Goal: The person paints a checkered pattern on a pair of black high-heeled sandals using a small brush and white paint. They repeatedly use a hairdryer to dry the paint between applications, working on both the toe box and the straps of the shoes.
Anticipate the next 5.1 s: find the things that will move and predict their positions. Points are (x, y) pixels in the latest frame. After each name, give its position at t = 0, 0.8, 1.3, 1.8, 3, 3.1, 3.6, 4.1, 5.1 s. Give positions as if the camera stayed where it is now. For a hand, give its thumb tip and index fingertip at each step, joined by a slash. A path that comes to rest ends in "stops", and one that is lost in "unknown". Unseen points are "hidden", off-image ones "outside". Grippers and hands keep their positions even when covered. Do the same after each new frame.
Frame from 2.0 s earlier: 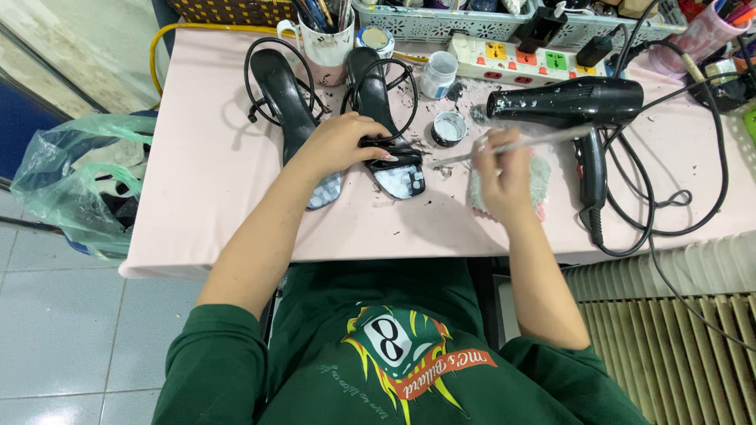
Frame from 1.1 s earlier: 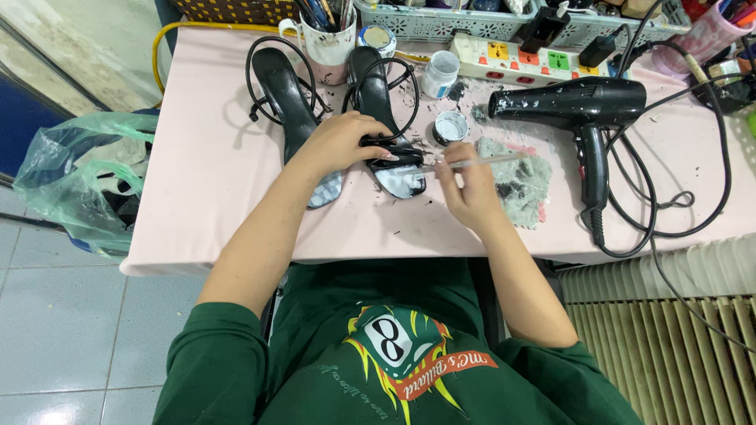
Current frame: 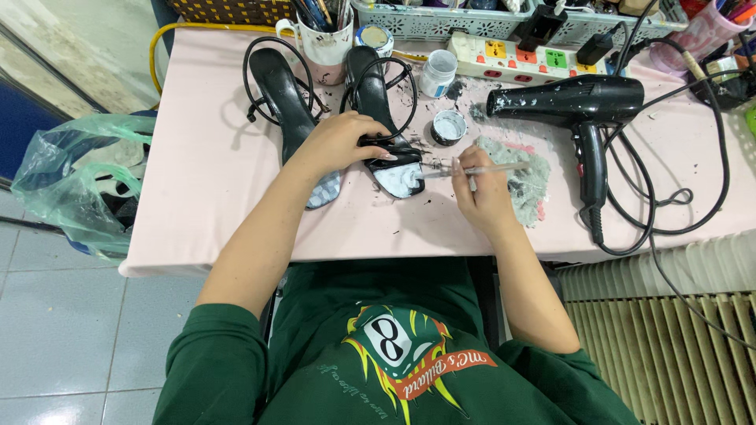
small clear-handled paintbrush: (472, 171) (479, 177) (475, 178) (473, 189) (485, 199) (488, 200) (486, 195) (485, 183) (485, 174)
right hand: (451, 164)/(460, 166) (457, 169)/(465, 172) (449, 171)/(457, 175) (451, 180)/(459, 185) (465, 183)/(472, 190) (461, 186)/(468, 192) (459, 184)/(466, 190) (452, 175)/(460, 178) (460, 167)/(467, 169)

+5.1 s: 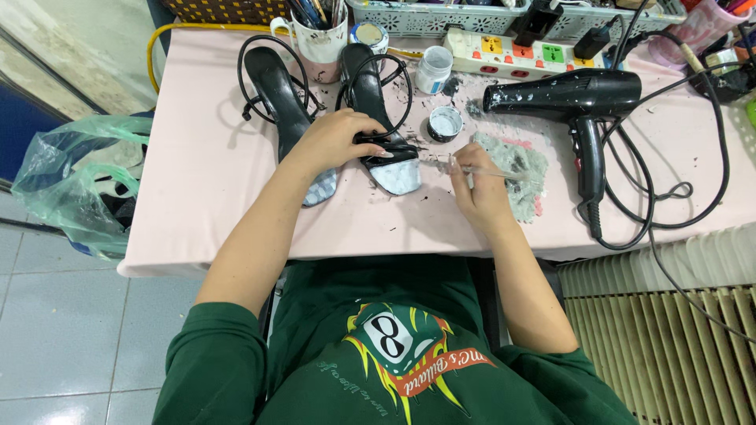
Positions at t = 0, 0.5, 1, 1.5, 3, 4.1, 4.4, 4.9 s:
small clear-handled paintbrush: (475, 170) (485, 182) (517, 166) (517, 202) stops
black hairdryer: (571, 96) (571, 96) (571, 96) (571, 97) (544, 120) (548, 122) (537, 129) (550, 129)
right hand: (454, 164)/(461, 167) (459, 170)/(467, 177) (509, 174)/(506, 163) (573, 154)/(594, 145) (557, 173)/(579, 153) (555, 167)/(575, 149) (544, 174)/(564, 149) (557, 173)/(575, 157)

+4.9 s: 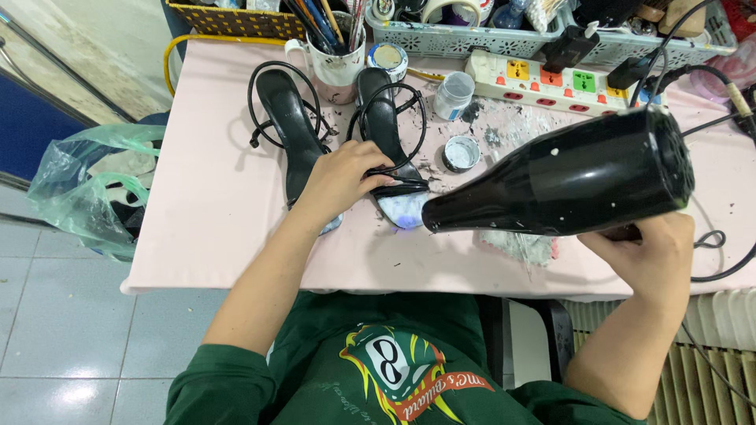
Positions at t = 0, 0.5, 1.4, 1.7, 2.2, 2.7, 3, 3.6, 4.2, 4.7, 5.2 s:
black hairdryer: (573, 177) (569, 177) (565, 192) (561, 208) (554, 208) (548, 210) (563, 210) (560, 193) (551, 187) (567, 187) (554, 184)
right hand: (577, 219)/(599, 205) (576, 223)/(598, 217) (573, 234)/(592, 230) (558, 243)/(586, 231) (557, 242)/(582, 239) (560, 244)/(585, 234) (562, 243)/(587, 229) (571, 232)/(597, 230) (561, 225)/(587, 221) (576, 226)/(604, 216) (565, 221)/(591, 217)

